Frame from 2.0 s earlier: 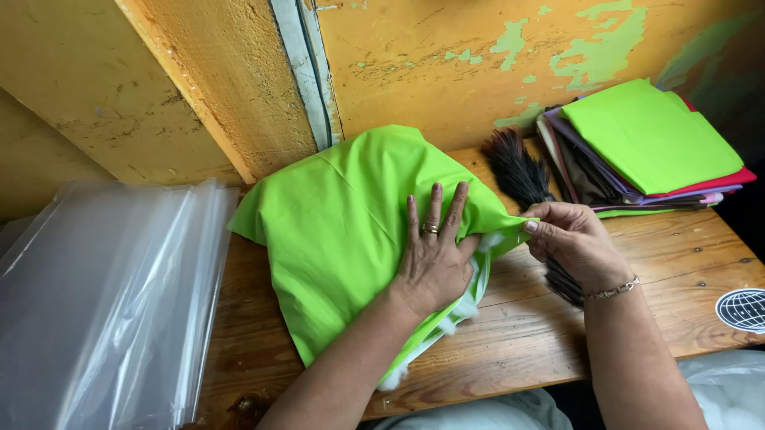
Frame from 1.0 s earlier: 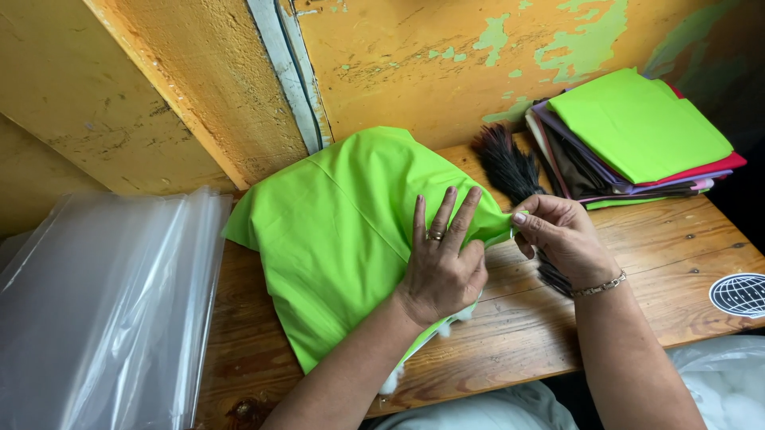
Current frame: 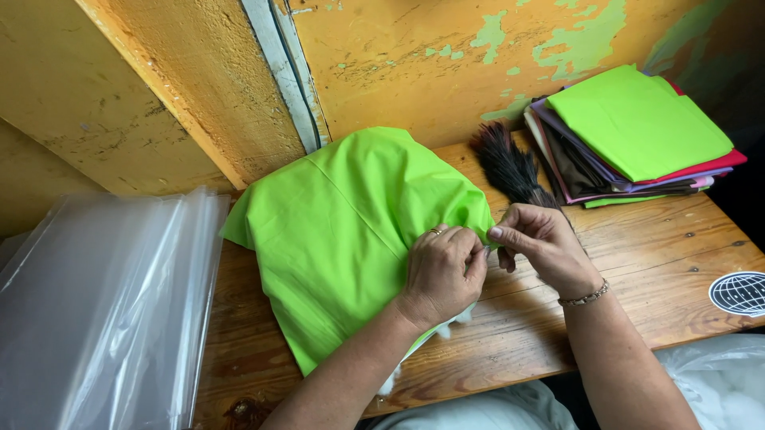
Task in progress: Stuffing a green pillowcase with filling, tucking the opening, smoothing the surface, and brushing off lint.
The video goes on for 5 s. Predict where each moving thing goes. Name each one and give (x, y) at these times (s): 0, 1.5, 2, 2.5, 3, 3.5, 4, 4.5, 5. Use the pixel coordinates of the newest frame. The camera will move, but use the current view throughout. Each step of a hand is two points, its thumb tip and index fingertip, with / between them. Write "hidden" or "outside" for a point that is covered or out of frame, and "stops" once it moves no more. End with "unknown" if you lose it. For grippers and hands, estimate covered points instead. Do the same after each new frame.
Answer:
stuffed green pillowcase: (354, 235) (372, 238) stops
left hand: (483, 251)/(474, 257) (490, 278)/(470, 219) (486, 295)/(467, 219) (514, 290)/(485, 259) (469, 285)/(473, 295) (429, 251)/(446, 226) (516, 271)/(490, 263) (504, 271)/(494, 266) (488, 267)/(481, 271)
right hand: (491, 231)/(494, 239) (491, 262)/(504, 256) (507, 249)/(507, 247) (529, 221)/(536, 223) (525, 220)/(529, 217) (529, 216)/(541, 229) (518, 241)/(522, 252) (498, 257)/(504, 263) (491, 251)/(501, 258)

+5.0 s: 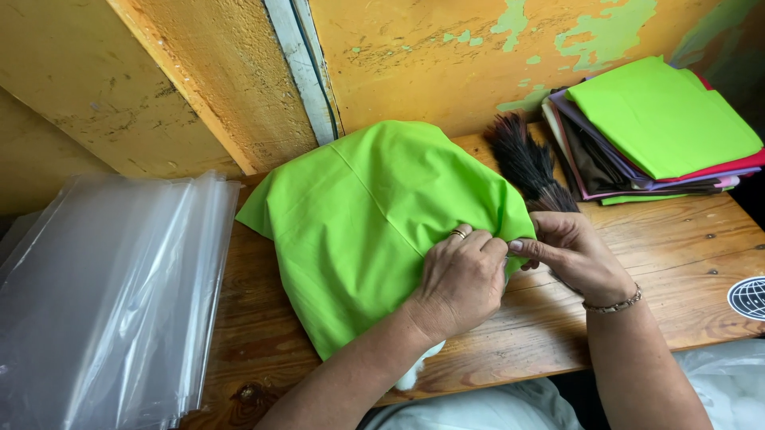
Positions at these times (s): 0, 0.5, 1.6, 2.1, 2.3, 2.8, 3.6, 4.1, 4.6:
left hand: (501, 261)/(494, 265) (499, 249)/(491, 249) (489, 271)/(481, 245) (462, 246)/(468, 248) (516, 312)/(490, 317) (496, 258)/(490, 252) (489, 249)/(487, 248) (491, 247)/(488, 251) (492, 238)/(488, 245)
right hand: (504, 245)/(515, 253) (505, 238)/(504, 235) (514, 213)/(563, 189) (505, 243)/(504, 233) (515, 239)/(522, 238) (517, 241)/(522, 245) (501, 241)/(500, 227) (515, 230)/(528, 216) (499, 233)/(499, 240)

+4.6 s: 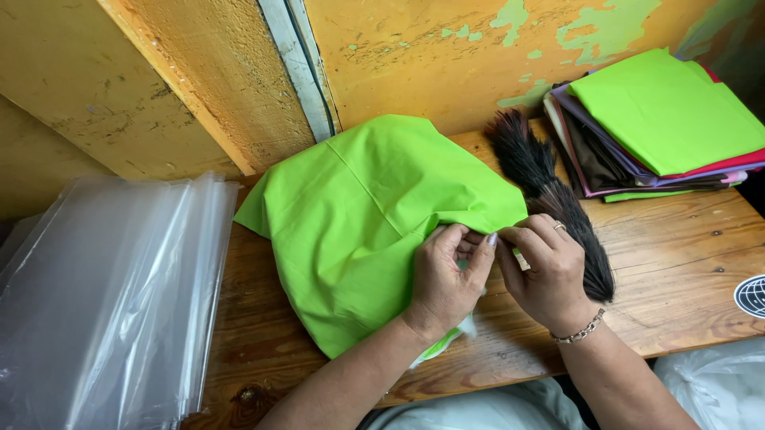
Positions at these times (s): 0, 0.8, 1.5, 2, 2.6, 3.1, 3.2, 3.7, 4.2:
left hand: (490, 237)/(487, 244) (489, 252)/(492, 233) (490, 263)/(483, 266) (474, 229)/(482, 251) (483, 230)/(489, 254) (476, 228)/(484, 247) (473, 224)/(481, 244) (487, 225)/(486, 246) (489, 229)/(493, 251)
right hand: (497, 232)/(497, 240) (495, 231)/(496, 237) (498, 232)/(499, 244) (487, 239)/(493, 239) (486, 241)/(498, 235) (484, 243)/(494, 240) (480, 244)/(491, 240) (482, 244)/(497, 239) (488, 243)/(496, 235)

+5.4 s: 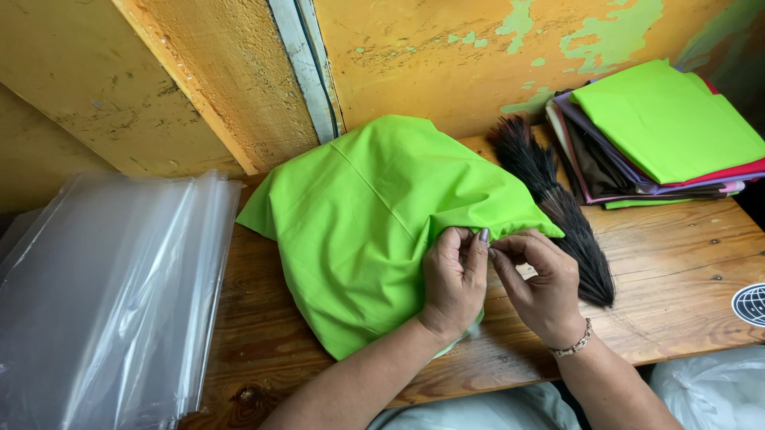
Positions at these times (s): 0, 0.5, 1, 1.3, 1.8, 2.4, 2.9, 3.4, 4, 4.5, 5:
stuffed green pillowcase: (390, 227) (388, 228) (385, 229) (388, 230) (383, 238) stops
left hand: (482, 230)/(480, 245) (486, 238)/(482, 240) (482, 223)/(479, 232) (493, 230)/(483, 247) (474, 255)/(485, 248) (485, 277)/(483, 261) (523, 284)/(502, 276) (501, 275)/(502, 274) (504, 295)/(490, 273) (498, 266)/(503, 261) (497, 266)/(495, 266)
right hand: (492, 247)/(493, 248) (504, 245)/(511, 248) (509, 242)/(521, 225) (517, 239)/(510, 233) (520, 256)/(520, 267) (517, 254)/(516, 258) (525, 249)/(528, 262) (520, 254)/(520, 259) (529, 247)/(526, 248) (508, 256)/(515, 264) (505, 259)/(517, 271)

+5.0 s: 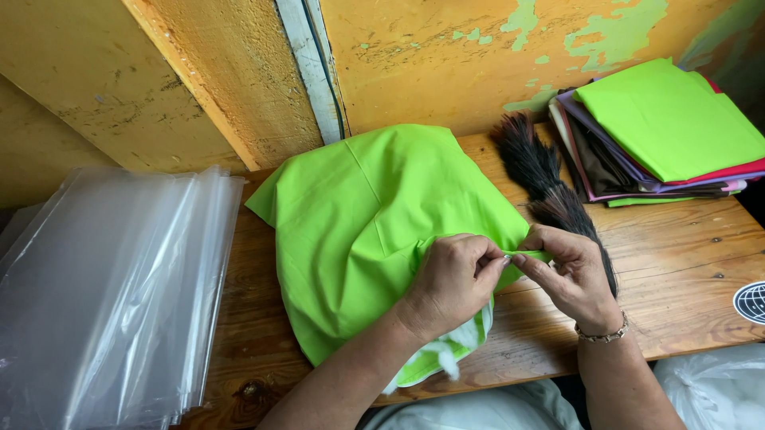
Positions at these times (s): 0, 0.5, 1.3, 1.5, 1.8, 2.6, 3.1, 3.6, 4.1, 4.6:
stuffed green pillowcase: (390, 238) (389, 238) (413, 238) (418, 234) (421, 232) (417, 233) stops
left hand: (503, 261)/(501, 262) (486, 262)/(477, 269) (493, 288)/(484, 294) (490, 276)/(480, 280) (503, 269)/(495, 260) (501, 269)/(506, 227) (500, 269)/(506, 226) (500, 284)/(506, 230) (506, 321)/(506, 229) (487, 283)/(480, 281)
right hand: (511, 254)/(522, 266) (527, 246)/(532, 254) (568, 216)/(581, 188) (548, 245)/(555, 219) (513, 300)/(511, 300) (511, 295)/(513, 289) (497, 303)/(498, 289) (509, 297)/(521, 302) (568, 254)/(574, 248) (473, 333)/(474, 330)

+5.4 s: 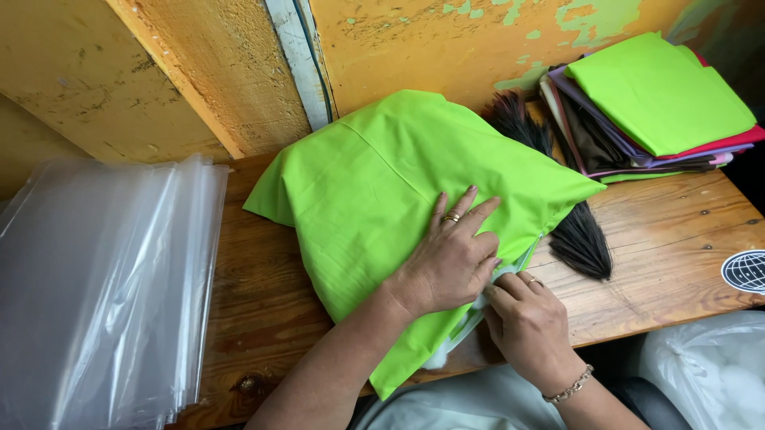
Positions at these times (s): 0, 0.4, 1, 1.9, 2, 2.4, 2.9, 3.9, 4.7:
stuffed green pillowcase: (408, 217) (420, 220) (421, 218) (442, 159) (456, 139) (452, 147) (434, 147) (427, 152) (427, 154)
left hand: (495, 260)/(482, 258) (527, 285)/(515, 279) (523, 274)/(529, 247) (535, 320)/(533, 253) (529, 295)/(528, 232) (464, 260)/(463, 190) (498, 238)/(483, 186) (510, 259)/(485, 251) (486, 234)/(474, 240)
right hand: (490, 296)/(493, 303) (470, 314)/(469, 303) (469, 331)/(456, 320) (553, 96)/(562, 86) (544, 115)/(552, 91) (530, 134)/(560, 101) (495, 154)/(527, 93) (491, 213)/(500, 212) (495, 202)/(507, 210)

